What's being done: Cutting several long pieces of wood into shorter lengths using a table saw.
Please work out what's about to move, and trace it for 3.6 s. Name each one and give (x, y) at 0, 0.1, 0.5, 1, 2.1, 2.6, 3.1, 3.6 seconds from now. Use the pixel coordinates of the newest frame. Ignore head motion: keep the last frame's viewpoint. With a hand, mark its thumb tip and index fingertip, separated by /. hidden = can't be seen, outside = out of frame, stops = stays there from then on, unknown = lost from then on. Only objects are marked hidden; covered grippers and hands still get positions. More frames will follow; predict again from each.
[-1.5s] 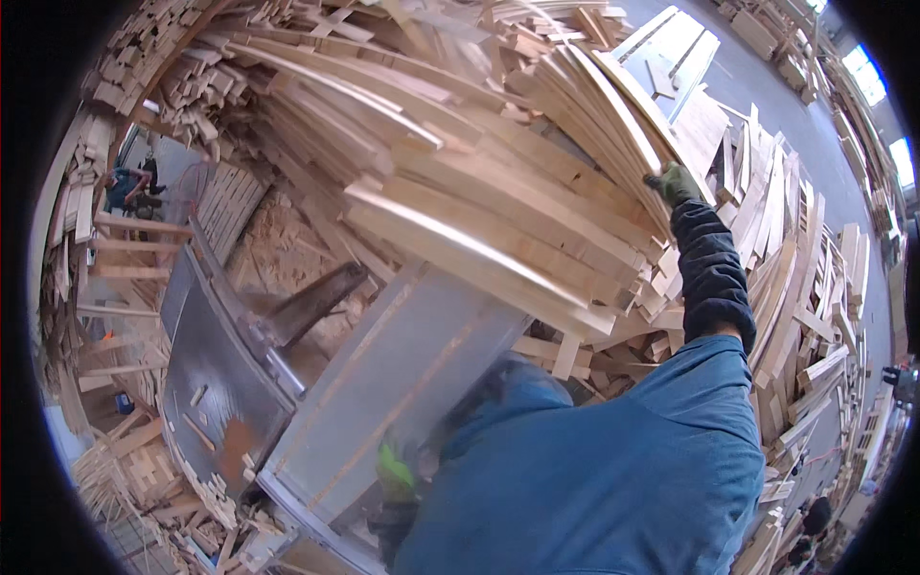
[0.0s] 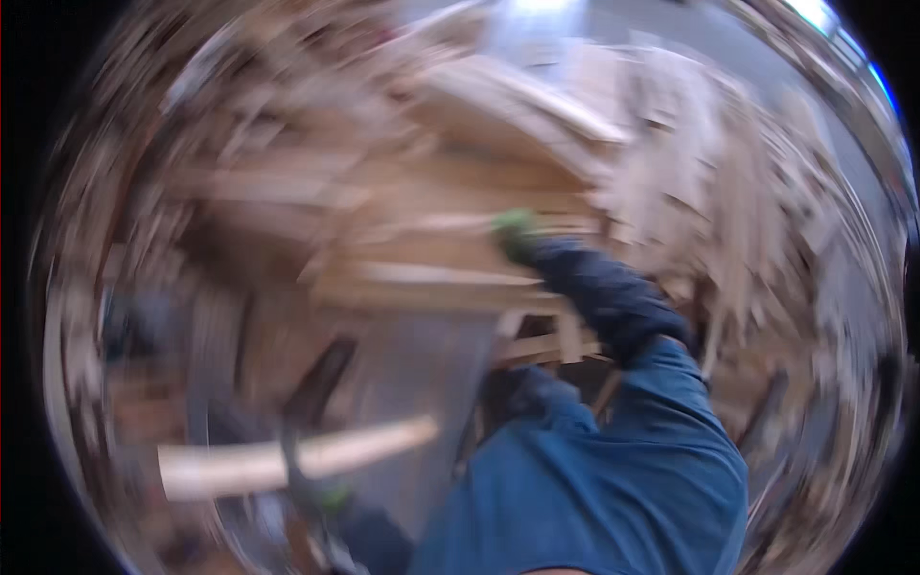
bundle of long wooden slats: (299, 459) (305, 488) (288, 482) (285, 537) (319, 515) (312, 533) (263, 511) (311, 469)
long pale wooden slat: (460, 223) (422, 255) (277, 434) hidden hidden hidden hidden hidden
long pale wooden slat: (460, 254) (460, 254) (460, 254) (431, 277) (305, 401) hidden hidden hidden
left hand: (323, 364)/(324, 349) (318, 483)/(309, 471) (279, 483)/(272, 456) (299, 523)/(265, 512) (360, 503)/(341, 499) (371, 515)/(360, 491) (370, 470)/(364, 471) (400, 457)/(361, 449)
right hand: (505, 246)/(510, 243) (493, 268)/(501, 253) (422, 439)/(413, 422) (460, 286)/(458, 264) (366, 443)/(362, 433) (397, 494)/(389, 492) (309, 463)/(302, 435) (322, 514)/(311, 519)

